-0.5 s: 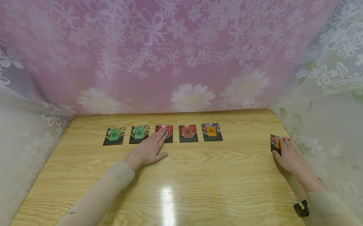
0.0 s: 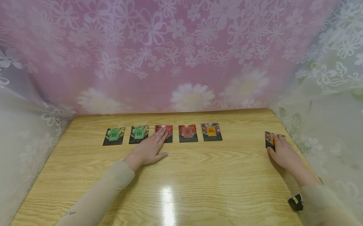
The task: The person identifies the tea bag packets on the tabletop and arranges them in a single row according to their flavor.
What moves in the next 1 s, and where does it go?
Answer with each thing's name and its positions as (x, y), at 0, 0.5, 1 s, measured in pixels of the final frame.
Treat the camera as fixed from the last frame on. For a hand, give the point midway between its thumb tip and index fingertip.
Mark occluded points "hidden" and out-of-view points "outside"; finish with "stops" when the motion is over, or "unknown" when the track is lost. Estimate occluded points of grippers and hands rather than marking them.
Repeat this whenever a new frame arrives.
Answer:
black and orange tea bag packet: (273, 140) (262, 136) (247, 133)
right hand: (275, 140) (264, 136) (249, 133)

